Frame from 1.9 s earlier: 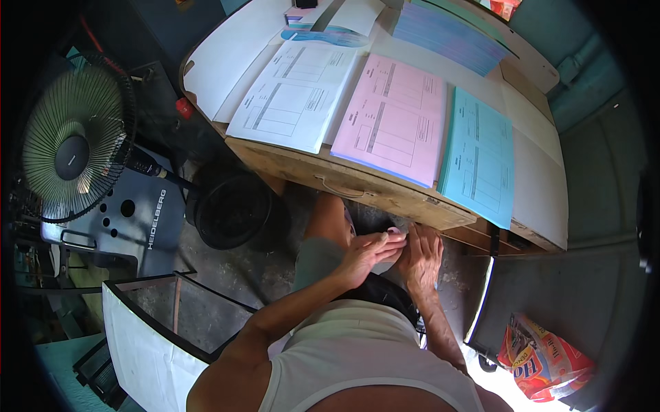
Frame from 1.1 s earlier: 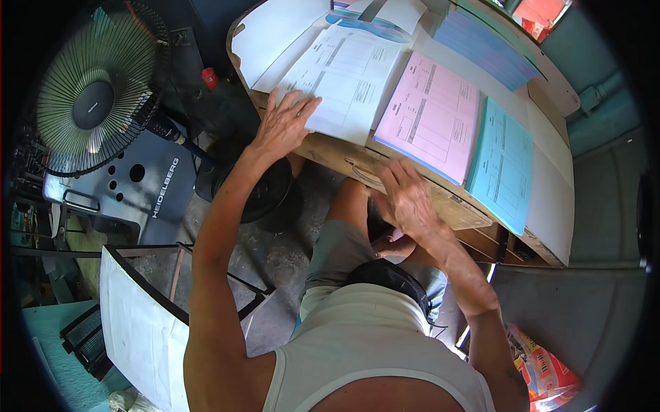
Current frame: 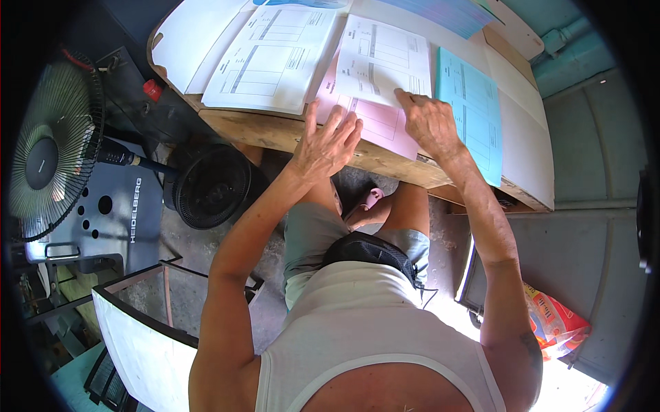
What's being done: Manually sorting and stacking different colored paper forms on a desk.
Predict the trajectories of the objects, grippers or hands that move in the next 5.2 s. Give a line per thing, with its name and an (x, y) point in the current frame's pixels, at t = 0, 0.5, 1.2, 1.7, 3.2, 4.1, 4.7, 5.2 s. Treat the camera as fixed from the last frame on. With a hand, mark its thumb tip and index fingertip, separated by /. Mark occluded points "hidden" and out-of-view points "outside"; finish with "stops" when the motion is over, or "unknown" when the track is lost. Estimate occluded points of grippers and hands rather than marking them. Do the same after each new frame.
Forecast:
bundle of collated forms with white top sheet: (384, 62) (385, 69) (467, 110) (470, 120) (397, 58) (479, 104) (469, 115) (471, 111)
white paper form: (270, 59) (270, 59) (270, 59) (270, 59) (335, 102) hidden hidden hidden
white paper form: hidden hidden hidden hidden (279, 52) (279, 52) (276, 54) (304, 49)
left hand: (352, 137)/(357, 121) (357, 119)/(359, 105) (439, 174)/(446, 167) (341, 114)/(339, 83) (363, 138)/(364, 134) (444, 175)/(450, 168) (277, 105)/(269, 76) (323, 82)/(347, 60)
right hand: (415, 110)/(410, 104) (371, 139)/(370, 114) (492, 161)/(485, 147) (473, 184)/(474, 164) (390, 105)/(385, 93) (496, 153)/(488, 140) (488, 180)/(482, 164) (496, 159)/(497, 153)

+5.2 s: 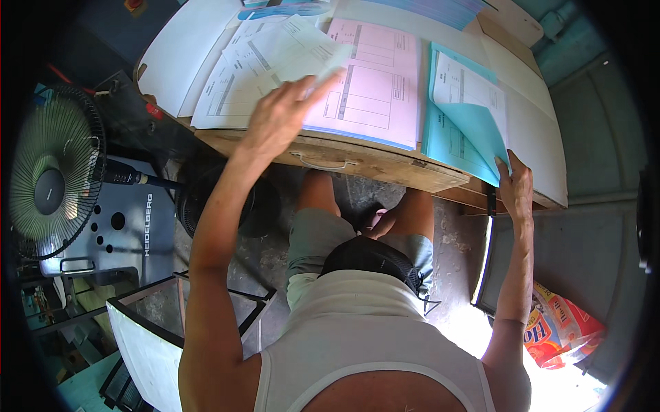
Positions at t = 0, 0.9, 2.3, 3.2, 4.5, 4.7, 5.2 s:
bundle of collated forms with white top sheet: (471, 108) (376, 61) (470, 115) (488, 108) (443, 72) (468, 103) (467, 109)
white paper form: (284, 62) (322, 104) hidden hidden hidden hidden hidden
white paper form: hidden (261, 71) (261, 71) (366, 72) hidden hidden hidden
left hand: (306, 94)/(325, 69) (349, 141)/(354, 136) (300, 129)/(284, 89) (358, 129)/(367, 120) (443, 172)/(452, 152) (440, 174)/(447, 164) (273, 115)/(261, 86)
right hand: (501, 159)/(502, 152) (380, 113)/(375, 100) (497, 181)/(488, 165) (516, 157)/(517, 149) (494, 113)/(478, 97) (495, 166)/(486, 151) (494, 176)/(488, 161)

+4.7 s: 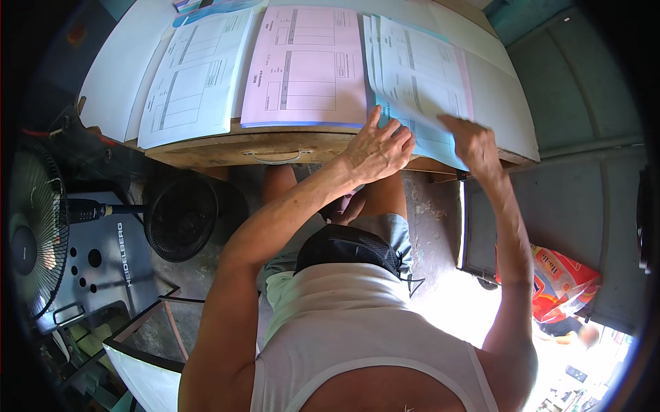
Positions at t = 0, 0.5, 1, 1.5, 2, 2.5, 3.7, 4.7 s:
bundle of collated forms with white top sheet: (419, 70) (419, 76) (423, 68) (442, 66) (311, 56) (322, 46) (424, 70) (326, 29)
white paper form: (194, 77) (194, 77) (209, 60) (303, 52) (252, 116) hidden hidden hidden
white paper form: hidden hidden hidden (192, 80) (192, 80) (192, 80) (197, 74) (299, 90)
left hand: (399, 147)/(404, 136) (213, 120)/(196, 91) (231, 88)/(263, 55) (297, 118)/(311, 100) (293, 135)/(298, 127) (405, 151)/(414, 129) (188, 118)/(189, 107) (310, 136)/(314, 126)
right hand: (457, 130)/(445, 116) (457, 140)/(448, 126) (467, 120)/(467, 108) (476, 95)/(480, 83) (332, 110)/(325, 99) (387, 63)/(372, 50) (465, 120)/(464, 111) (367, 57)/(358, 44)

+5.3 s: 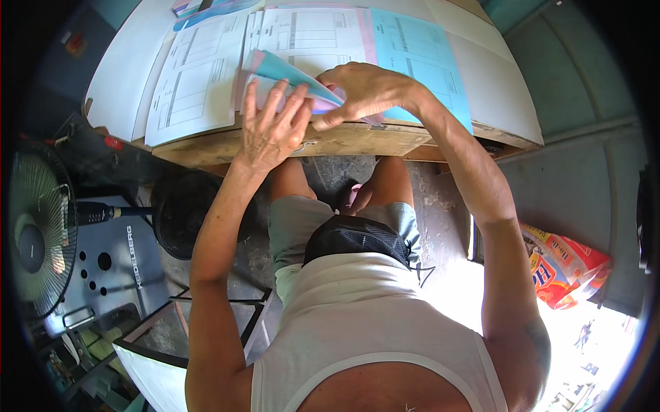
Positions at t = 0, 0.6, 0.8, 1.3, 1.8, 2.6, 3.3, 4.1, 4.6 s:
bundle of collated forms with white top sheet: (311, 49) (339, 34) (399, 38) (428, 73) (422, 62) (400, 20) (302, 37) (411, 72) (422, 59)
white paper form: (196, 78) (196, 78) (196, 78) (196, 78) (201, 67) (305, 59) hidden hidden hidden
left hand: (300, 105)/(302, 98) (420, 136)/(431, 112) (407, 131)/(413, 114) (348, 124)/(345, 99) (194, 112)/(196, 104) (302, 118)/(306, 106) (381, 137)/(387, 121) (375, 136)/(377, 117) (188, 127)/(191, 117)
right hand: (326, 125)/(329, 98) (410, 52)/(387, 37) (454, 81)/(439, 67) (458, 133)/(450, 114) (462, 114)/(459, 102) (419, 37)/(418, 24) (354, 65)/(346, 55) (444, 137)/(434, 120) (468, 108)/(467, 98)

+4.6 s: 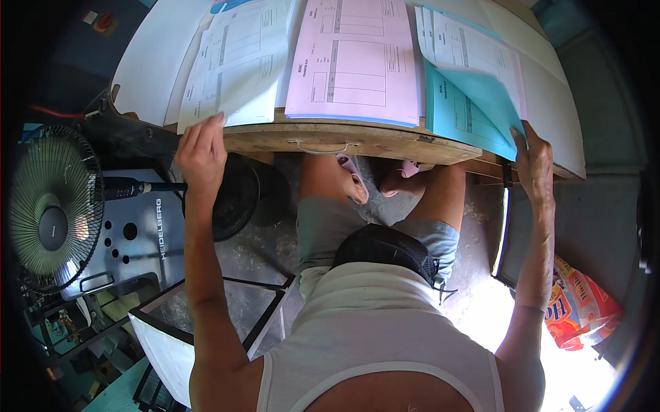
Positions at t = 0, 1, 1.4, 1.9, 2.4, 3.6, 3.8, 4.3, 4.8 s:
bundle of collated forms with white top sheet: (474, 70) (368, 27) (357, 49) (462, 48) (473, 82) (486, 36) (377, 16) (361, 40) (459, 48)
white paper form: (237, 62) (335, 87) hidden hidden hidden hidden hidden hidden hidden
white paper form: hidden (235, 69) (235, 69) (235, 69) (235, 69) (356, 56) (344, 74) hidden hidden
left hand: (221, 121)/(223, 111) (352, 129)/(359, 120) (383, 137)/(382, 127) (457, 154)/(464, 138) (371, 136)/(363, 106) (343, 118)/(354, 104) (348, 121)/(357, 110) (380, 116)/(382, 107) (455, 151)/(462, 131)
right hand: (518, 131)/(517, 119) (409, 79)/(395, 62) (390, 101)/(384, 88) (514, 108)/(501, 92) (505, 159)/(495, 139) (500, 51)/(502, 38) (425, 63)/(407, 45) (394, 99)/(392, 83) (516, 109)/(501, 92)

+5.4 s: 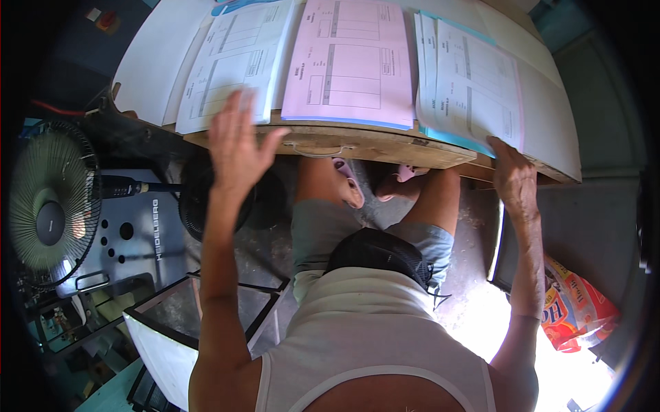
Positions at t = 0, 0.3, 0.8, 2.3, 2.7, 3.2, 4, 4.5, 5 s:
bundle of collated forms with white top sheet: (472, 84) (470, 77) (494, 78) (446, 47) (466, 85) (468, 79) (496, 51) (354, 55) (367, 39)
white paper form: (237, 64) (233, 62) (341, 44) hidden hidden hidden hidden hidden hidden
white paper form: hidden hidden (226, 73) (226, 73) (226, 73) (223, 64) (339, 57) (298, 117) hidden
left hand: (286, 128)/(259, 94) (214, 126)/(215, 110) (352, 106)/(367, 90) (442, 149)/(450, 132) (433, 150)/(438, 135) (198, 133)/(195, 122) (353, 122)/(363, 108) (344, 132)/(341, 129) (433, 163)/(447, 143)
right hand: (503, 157)/(493, 138) (503, 142)/(501, 130) (525, 127)/(528, 113) (498, 100)/(486, 80) (489, 166)/(483, 143) (505, 145)/(504, 131) (519, 77)/(524, 65) (375, 112)/(374, 100) (442, 55)/(416, 39)

